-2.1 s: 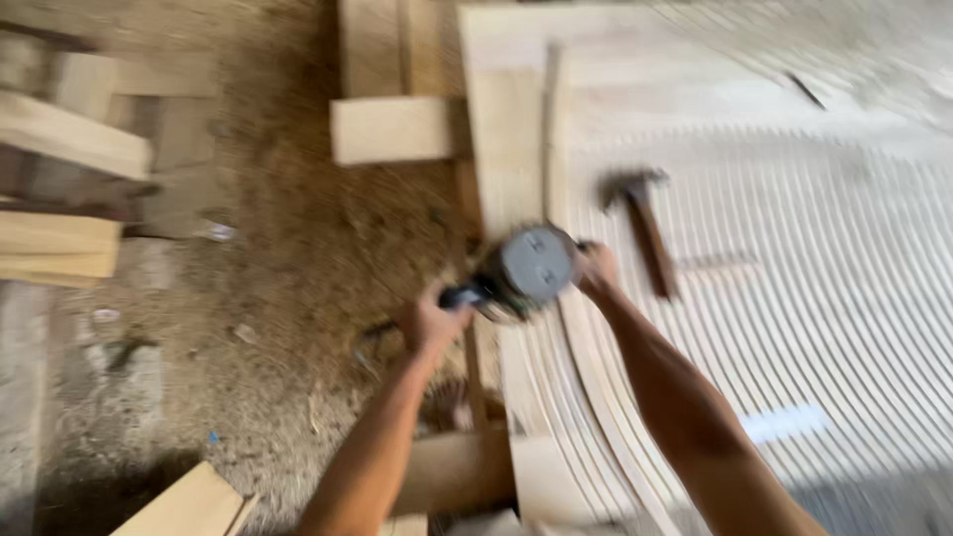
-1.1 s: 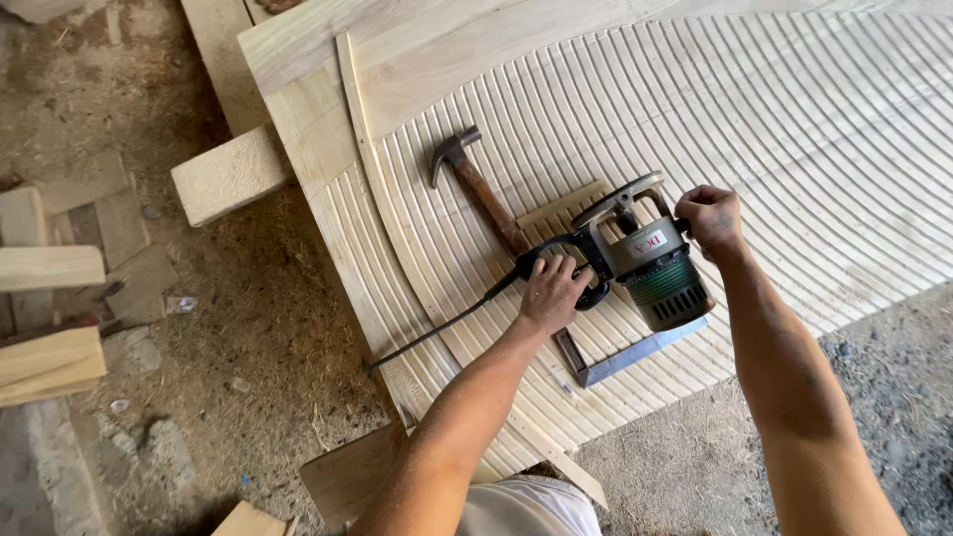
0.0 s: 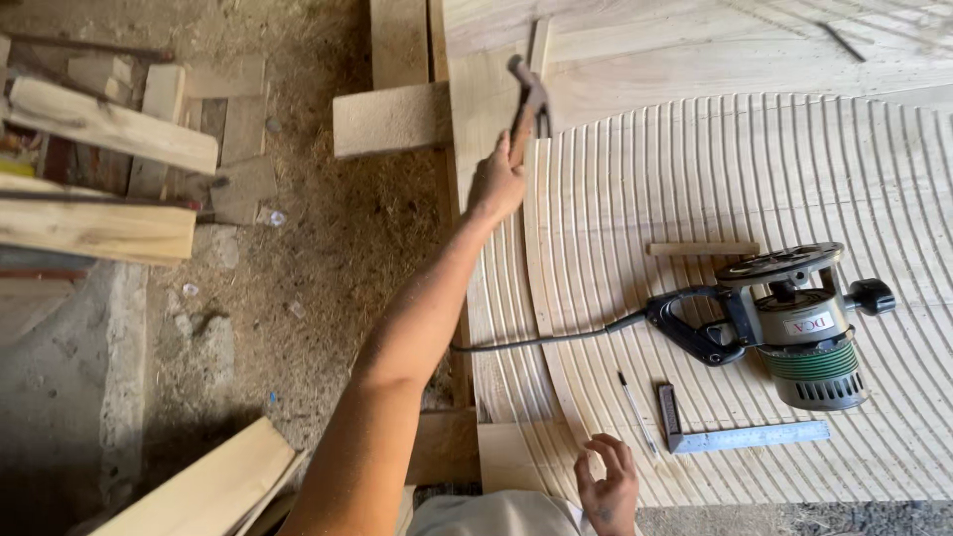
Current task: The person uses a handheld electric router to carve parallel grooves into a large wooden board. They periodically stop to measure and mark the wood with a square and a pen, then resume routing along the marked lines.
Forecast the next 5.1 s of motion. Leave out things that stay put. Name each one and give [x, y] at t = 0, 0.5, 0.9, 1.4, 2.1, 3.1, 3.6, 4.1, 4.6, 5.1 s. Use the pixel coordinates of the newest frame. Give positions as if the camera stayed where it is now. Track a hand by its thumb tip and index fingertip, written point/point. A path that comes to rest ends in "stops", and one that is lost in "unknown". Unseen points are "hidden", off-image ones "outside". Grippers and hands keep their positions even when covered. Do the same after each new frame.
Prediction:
claw hammer with wooden handle: [524, 119] [520, 97] [529, 112] [527, 105] [527, 302] [540, 307] [543, 304] [542, 436] outside outside
left hand: [516, 173]/[504, 142] [513, 128]/[514, 116] [517, 96]/[511, 86] [511, 88]/[505, 79] [512, 370]/[514, 322] [519, 335]/[517, 326] [519, 331]/[519, 309] [523, 458]/[534, 448] outside outside
right hand: [587, 457]/[593, 444] [573, 452]/[587, 426] [576, 450]/[587, 430] [573, 446]/[582, 428] [574, 450]/[583, 431] [571, 451]/[579, 431] [573, 447]/[581, 428] [626, 514]/[638, 507] [594, 506]/[591, 511] [605, 515]/[592, 503]

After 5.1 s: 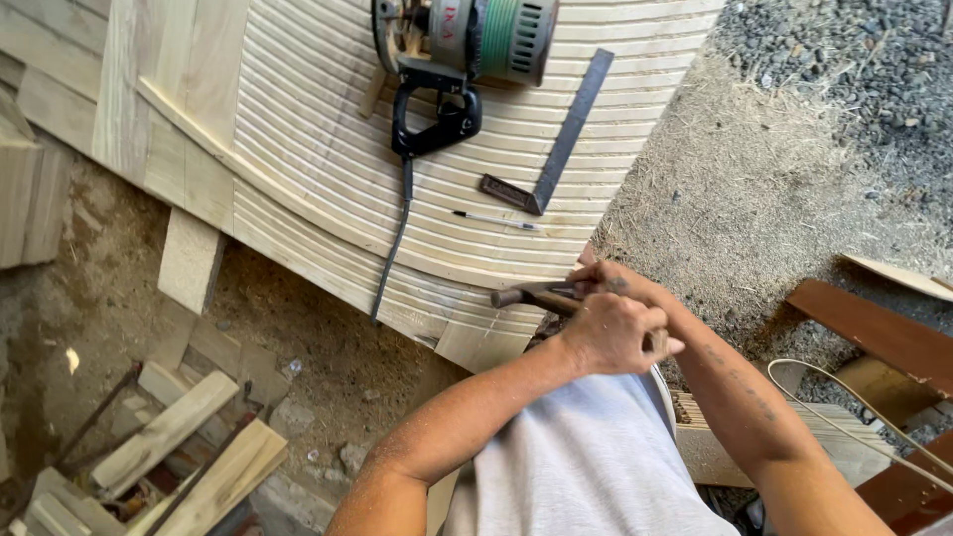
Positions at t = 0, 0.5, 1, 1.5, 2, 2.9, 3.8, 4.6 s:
claw hammer with wooden handle: [554, 302] [535, 280] [483, 290] [563, 178] [649, 116] [616, 45] [545, 38] [545, 38]
metal try square: [563, 152] [563, 152] [563, 152] [563, 152] [563, 152] [518, 168] [409, 278] [208, 260]
clear pen with black tip: [494, 220] [494, 220] [494, 220] [494, 220] [494, 220] [528, 212] [446, 252] [338, 192]
long thin curved wooden guide strip: [331, 226] [329, 219] [312, 215] [338, 221] stops
left hand: [679, 347]/[647, 338] [627, 357]/[613, 358] [617, 285]/[609, 288] [506, 181]/[516, 196] [489, 205]/[485, 199] [536, 222]/[515, 232] [436, 319]/[445, 320] [220, 266]/[209, 256]
right hand: [580, 283]/[571, 285] [590, 293]/[579, 285] [573, 288]/[568, 285] [616, 163]/[589, 175] [635, 106]/[639, 103] [591, 87]/[598, 98] [436, 223]/[437, 244] [320, 199]/[324, 223]

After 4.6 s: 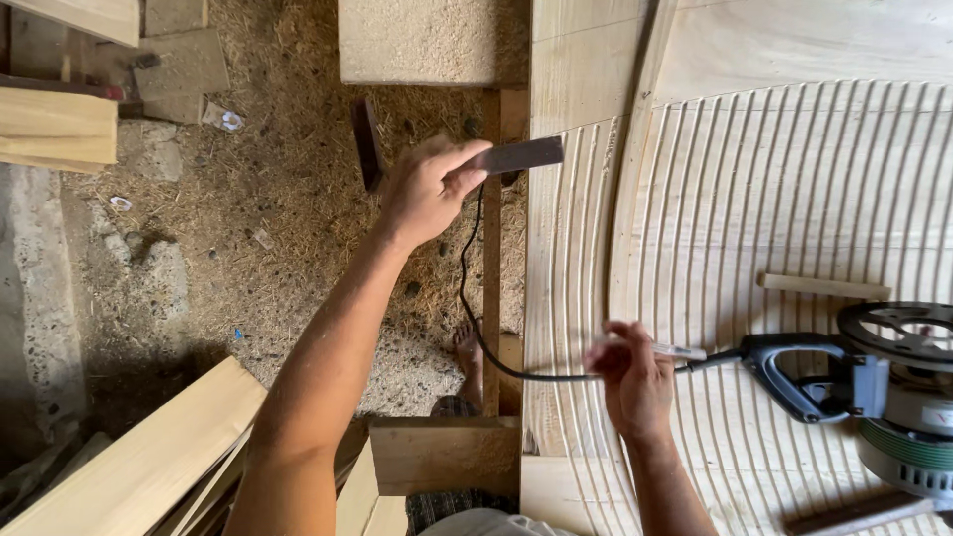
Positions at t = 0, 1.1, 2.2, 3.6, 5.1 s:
metal try square: [484, 159] [420, 111] [409, 108] [408, 110] [421, 517]
clear pen with black tip: [663, 350] [555, 190] [509, 111] [507, 118] outside
left hand: [478, 174]/[483, 150] [498, 159]/[500, 129] [490, 159]/[497, 129] [489, 160]/[497, 130] [494, 438]/[493, 416]
right hand: [645, 327]/[608, 326] [562, 240]/[573, 220] [533, 193]/[534, 171] [531, 190]/[534, 173] [580, 523]/[574, 505]

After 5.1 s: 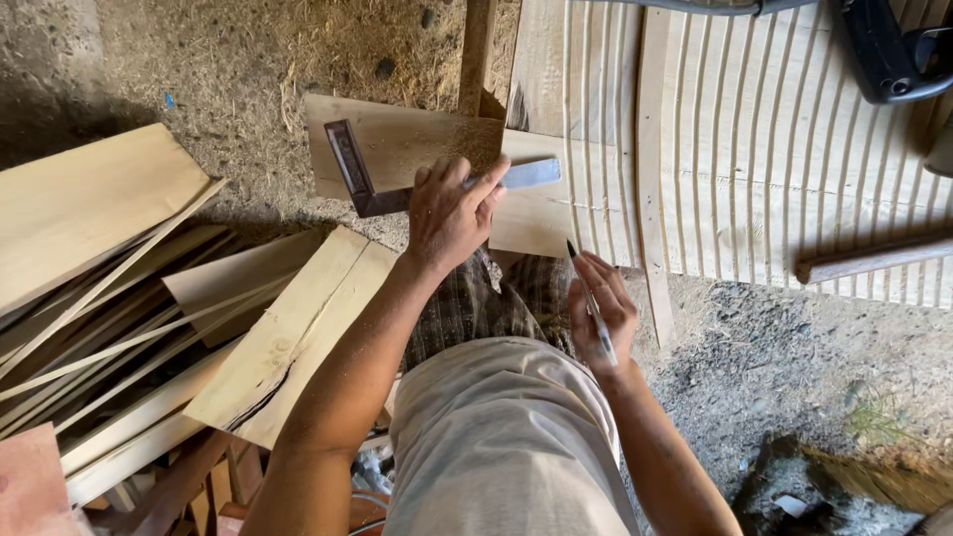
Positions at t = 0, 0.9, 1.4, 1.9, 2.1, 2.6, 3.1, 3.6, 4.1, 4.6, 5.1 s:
metal try square: [424, 195] [426, 184] [427, 190] [429, 191] [429, 192] [429, 192] [422, 190] [514, 169] outside outside outside
clear pen with black tip: [591, 302] [578, 254] [580, 249] [578, 247] [576, 246] [576, 246] [591, 263] [692, 285] [707, 268] [790, 179] [746, 124]
left hand: [496, 192]/[503, 159] [499, 189]/[513, 154] [498, 194]/[514, 160] [501, 194]/[514, 160] [499, 195]/[512, 159] [499, 194]/[511, 159] [496, 189]/[506, 157] [569, 186]/[612, 166] [832, 7]/[857, 21] outside [721, 105]/[727, 104]
right hand: [581, 276]/[579, 256] [562, 236]/[565, 214] [564, 229]/[565, 208] [563, 228]/[563, 207] [562, 227]/[561, 206] [562, 225]/[561, 204] [576, 238]/[573, 222] [691, 254]/[693, 257] [722, 240]/[727, 228] [801, 129]/[805, 121] [769, 111]/[768, 110]

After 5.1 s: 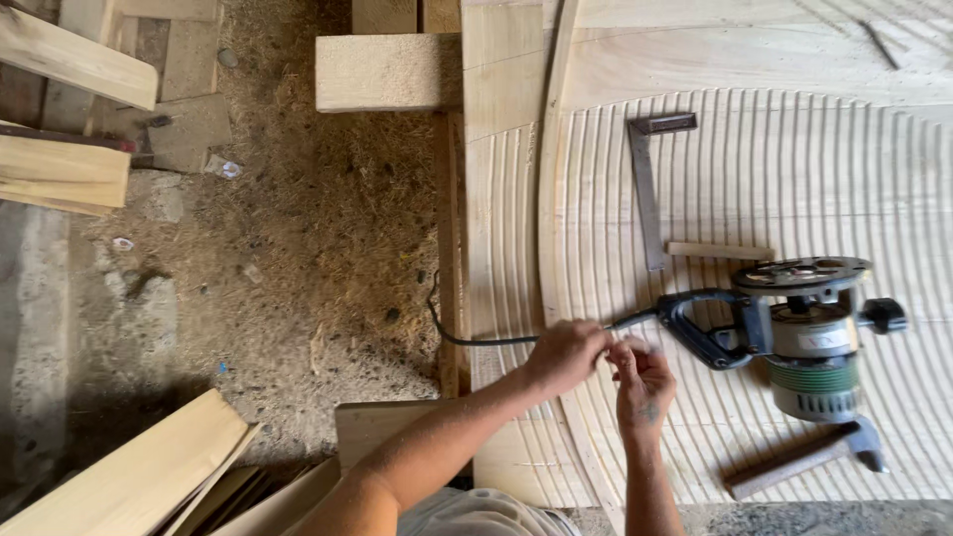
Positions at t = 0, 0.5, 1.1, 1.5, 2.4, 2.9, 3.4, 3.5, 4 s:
green and grey electric router: [807, 335] [807, 335] [833, 344] [817, 320] [492, 111] [491, 101] [478, 124] [475, 132] [475, 139]
clear pen with black tip: [618, 347] [617, 288] [627, 233] stops
left hand: [592, 341]/[596, 338] [588, 308]/[584, 305] [718, 361]/[769, 344] [703, 333]/[741, 324] [447, 192]/[447, 172] [451, 167]/[436, 161] [442, 161]/[430, 158] stops
right hand: [619, 348]/[624, 339] [619, 440]/[626, 431] [661, 456]/[668, 442] [653, 457]/[658, 449] [534, 402]/[567, 360] [555, 381]/[573, 348] [554, 374]/[570, 343] stops

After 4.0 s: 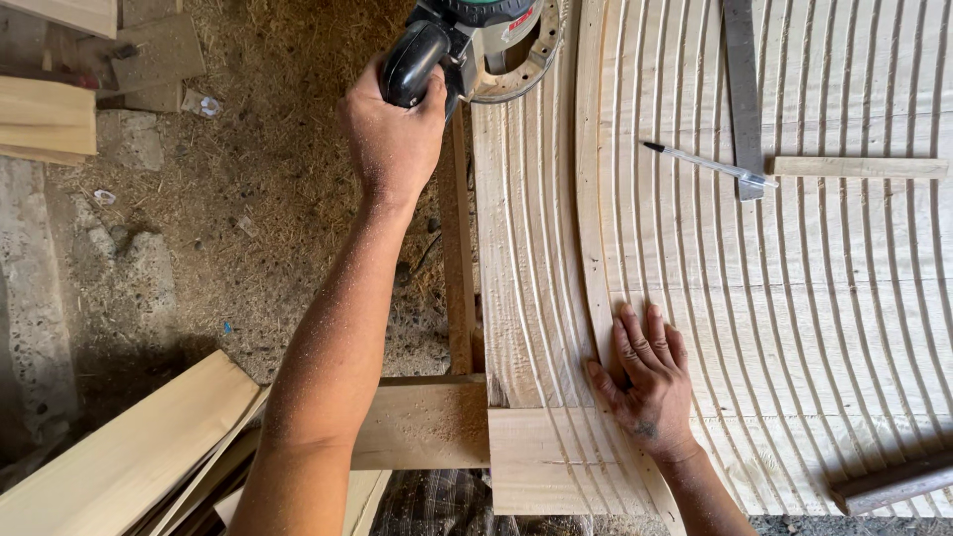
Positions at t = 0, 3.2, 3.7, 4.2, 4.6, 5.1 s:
green and grey electric router: [484, 33] [440, 103] [473, 72] [474, 57] [480, 47] [486, 35]
long thin curved wooden guide strip: [587, 179] [582, 202] [582, 193] [586, 186] [593, 183] [584, 179]
left hand: [440, 76]/[423, 68] [437, 57]/[418, 61] [441, 65]/[424, 66] [447, 74]/[423, 50] [446, 68]/[425, 52] [456, 59]/[434, 45]
right hand: [592, 360]/[617, 321] [597, 346]/[610, 324] [588, 341]/[611, 323] [596, 341]/[614, 319] stops

